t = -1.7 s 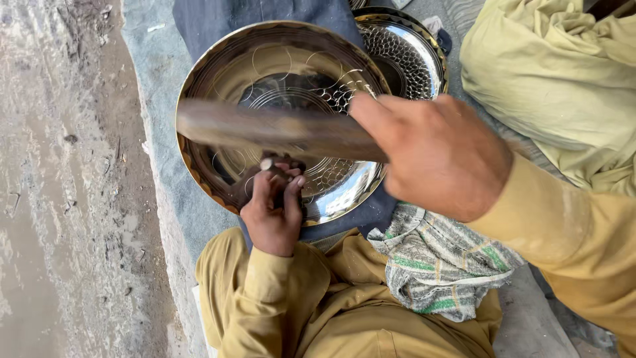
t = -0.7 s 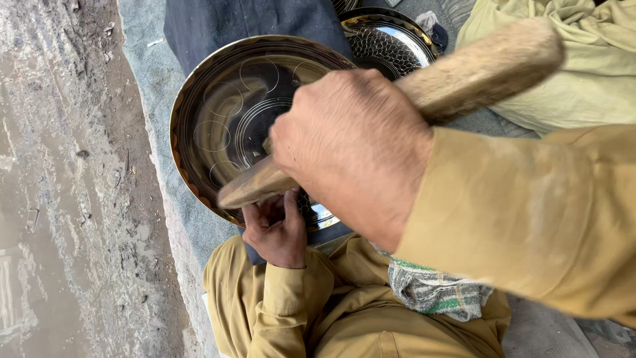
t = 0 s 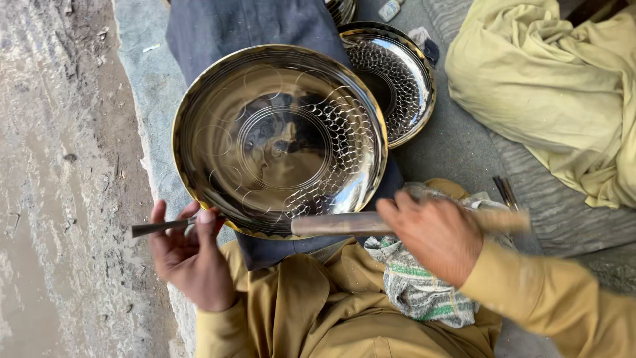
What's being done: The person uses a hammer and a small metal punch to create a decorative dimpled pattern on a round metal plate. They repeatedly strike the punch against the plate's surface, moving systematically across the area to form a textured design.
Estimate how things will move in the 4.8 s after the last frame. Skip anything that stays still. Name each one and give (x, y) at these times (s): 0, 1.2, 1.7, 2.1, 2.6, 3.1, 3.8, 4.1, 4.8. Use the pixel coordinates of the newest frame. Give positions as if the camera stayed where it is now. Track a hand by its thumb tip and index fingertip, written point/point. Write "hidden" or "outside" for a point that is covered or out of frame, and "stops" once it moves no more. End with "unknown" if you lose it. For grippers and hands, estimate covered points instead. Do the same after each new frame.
wooden mallet stick: (409, 223) (497, 210) (506, 229) (495, 230) (528, 174) (552, 171) (556, 155) (435, 186) (389, 118)
small metal punch: (171, 225) (190, 249) (192, 235) (197, 235) (199, 228) (207, 224) (207, 228) (199, 228) (235, 247)
large shiny round metal plate: (279, 142) (287, 146) (289, 162) (291, 161) (290, 155) (298, 156) (297, 159) (294, 158) (292, 154)
left hand: (203, 219)/(166, 204) (217, 249)/(189, 229) (216, 241)/(194, 218) (220, 242)/(199, 221) (224, 235)/(203, 216) (229, 235)/(211, 216) (227, 235)/(208, 215) (225, 233)/(203, 212) (251, 252)/(230, 235)
right hand: (405, 203)/(400, 191) (473, 204)/(473, 193) (485, 203)/(488, 197) (471, 209)/(473, 210) (490, 171)/(494, 164) (520, 178)/(524, 169) (510, 164)/(526, 160) (423, 210)/(425, 163) (389, 139)/(383, 107)

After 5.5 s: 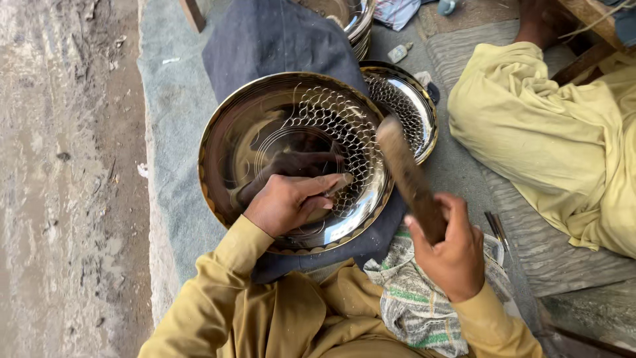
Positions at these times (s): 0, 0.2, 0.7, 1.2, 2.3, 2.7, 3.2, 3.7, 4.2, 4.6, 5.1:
wooden mallet stick: (422, 204) (419, 224) (425, 231) (397, 230) (392, 180) (388, 186) (383, 228) (370, 244) (405, 231) (400, 231) (410, 182)
small metal punch: (336, 187) (345, 192) (345, 197) (342, 195) (303, 191) (313, 192) (324, 204) (334, 218) (338, 201) (338, 202) hidden
left hand: (330, 207)/(341, 175) (334, 209)/(349, 182) (327, 207)/(348, 187) (328, 210)/(344, 190) (305, 207)/(306, 181) (309, 211)/(316, 185) (313, 223)/(323, 197) (309, 232)/(333, 208) (328, 218)/(346, 191) (321, 212)/(341, 191) (306, 207)/(290, 204)
right hand: (408, 222)/(437, 199) (418, 243)/(432, 218) (411, 249)/(422, 224) (400, 249)/(412, 225) (411, 206)/(400, 168) (408, 225)/(401, 197) (389, 253)/(395, 228) (370, 268)/(384, 250) (394, 263)/(409, 235) (412, 254)/(416, 224) (374, 177)/(366, 162)

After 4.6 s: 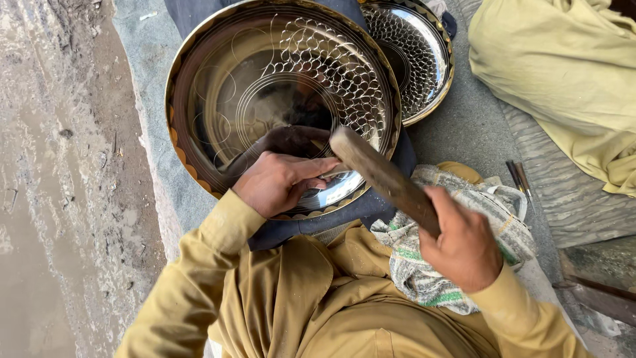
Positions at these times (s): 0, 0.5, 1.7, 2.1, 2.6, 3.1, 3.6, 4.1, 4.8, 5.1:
wooden mallet stick: (405, 197) (410, 143) (419, 197) (441, 204) (395, 174) (281, 102) (341, 121) (355, 130) (410, 174) (417, 192)
small metal punch: (332, 171) hidden (347, 175) (352, 179) (307, 168) (269, 174) (261, 180) (264, 180) (308, 162) (326, 162)
left hand: (314, 184)/(334, 158) (297, 179)/(279, 178) (324, 183)/(353, 162) (332, 185)/(359, 168) (300, 176)/(308, 151) (292, 178)/(275, 172) (290, 176)/(269, 172) (292, 178)/(272, 171) (314, 172)/(309, 160) (324, 180)/(329, 150)
right hand: (420, 221)/(423, 188) (365, 141)/(354, 123) (407, 233)/(425, 207) (404, 236)/(421, 215) (431, 196)/(423, 163) (361, 114)/(336, 90) (338, 124)/(328, 99) (336, 141)/(336, 117) (442, 201)/(440, 171) (421, 223)/(431, 199)

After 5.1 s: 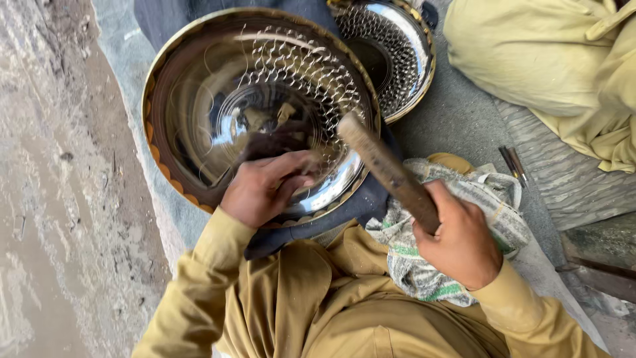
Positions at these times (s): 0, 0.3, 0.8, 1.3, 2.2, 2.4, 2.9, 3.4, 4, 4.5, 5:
wooden mallet stick: (407, 189) (409, 179) (387, 164) (353, 138) (358, 124) (373, 145) (392, 200) (408, 191) (418, 210) (377, 157) (361, 141)
small metal punch: (312, 167) (322, 173) (292, 165) (283, 168) (268, 173) (291, 168) (332, 180) (325, 178) (319, 182) (289, 161) (258, 177)
left hand: (311, 185)/(314, 155) (309, 189)/(317, 162) (297, 183)/(295, 158) (278, 187)/(260, 184) (292, 183)/(276, 170) (298, 184)/(293, 162) (318, 199)/(334, 172) (306, 199)/(331, 170) (306, 201)/(321, 173) (286, 182)/(291, 155) (276, 183)/(259, 176)
right hand: (414, 221)/(422, 196) (415, 212)/(427, 186) (409, 196)/(402, 167) (314, 145)/(300, 125) (364, 130)/(346, 112) (418, 168)/(397, 136) (397, 228)/(409, 214) (392, 227)/(411, 208) (397, 228)/(415, 218) (399, 194)/(399, 168) (345, 146)/(324, 123)

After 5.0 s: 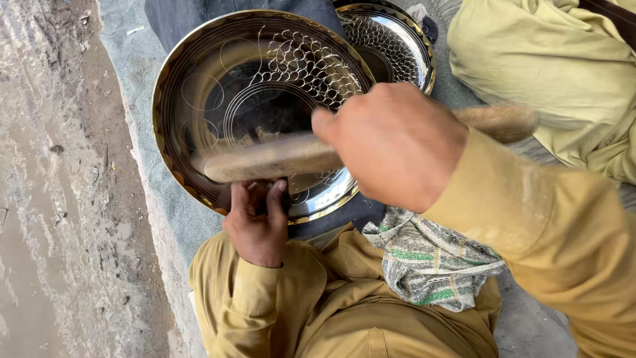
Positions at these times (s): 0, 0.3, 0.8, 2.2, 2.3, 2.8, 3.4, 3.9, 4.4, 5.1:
wooden mallet stick: (368, 145) (295, 138) (374, 137) (417, 206) (404, 217) (404, 198) (393, 214) (424, 160) (415, 167) (389, 117)
small metal punch: (262, 178) (243, 187) (274, 171) (336, 181) (342, 188) (341, 176) (350, 189) (302, 137) (319, 181) (299, 136)
left hand: (278, 185)/(262, 177) (275, 184)/(256, 185) (297, 178)/(276, 162) (322, 200)/(348, 174) (321, 205)/(350, 182) (317, 193)/(353, 175) (320, 185)/(351, 177) (314, 158)/(307, 120) (316, 202)/(317, 166) (303, 149)/(297, 128)
right hand: (351, 150)/(332, 127) (302, 148)/(297, 127) (390, 150)/(370, 112) (404, 229)/(418, 208) (400, 235)/(416, 215) (397, 234)/(416, 210) (384, 230)/(400, 211) (408, 195)/(429, 165) (438, 200)/(441, 156) (435, 133)/(418, 96)

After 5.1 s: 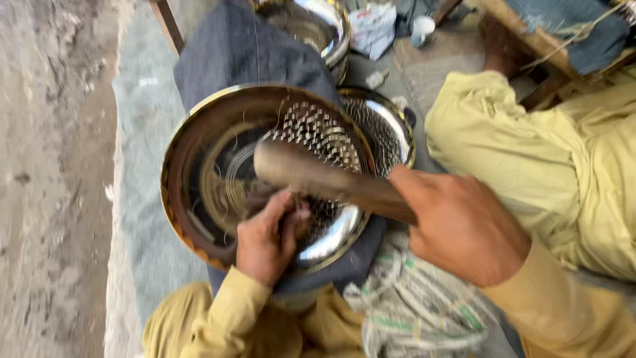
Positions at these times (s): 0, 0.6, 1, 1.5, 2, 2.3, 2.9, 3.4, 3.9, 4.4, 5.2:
wooden mallet stick: (378, 196) (396, 199) (370, 199) (387, 257) (407, 242) (389, 247) (352, 208) (377, 233) (371, 271) (410, 243) (373, 216)
small metal punch: (297, 199) (294, 205) (293, 208) (332, 221) (318, 212) (320, 216) (267, 217) (304, 214) (332, 235) (318, 219) hidden
left hand: (299, 210)/(297, 192) (289, 215)/(272, 202) (301, 225)/(297, 196) (317, 238)/(330, 215) (317, 229)/(327, 199) (312, 228)/(323, 206) (286, 223)/(275, 214) (303, 227)/(309, 206) (311, 241)/(330, 224) (304, 233)/(319, 210) (284, 225)/(265, 221)
right hand: (414, 214)/(402, 184) (356, 195)/(351, 179) (407, 231)/(394, 196) (392, 281)/(402, 262) (396, 276)/(412, 252) (399, 266)/(406, 243) (367, 212)/(359, 197) (402, 261)/(400, 229) (374, 295)/(386, 277) (396, 268)/(408, 244) (367, 216)/(357, 200)

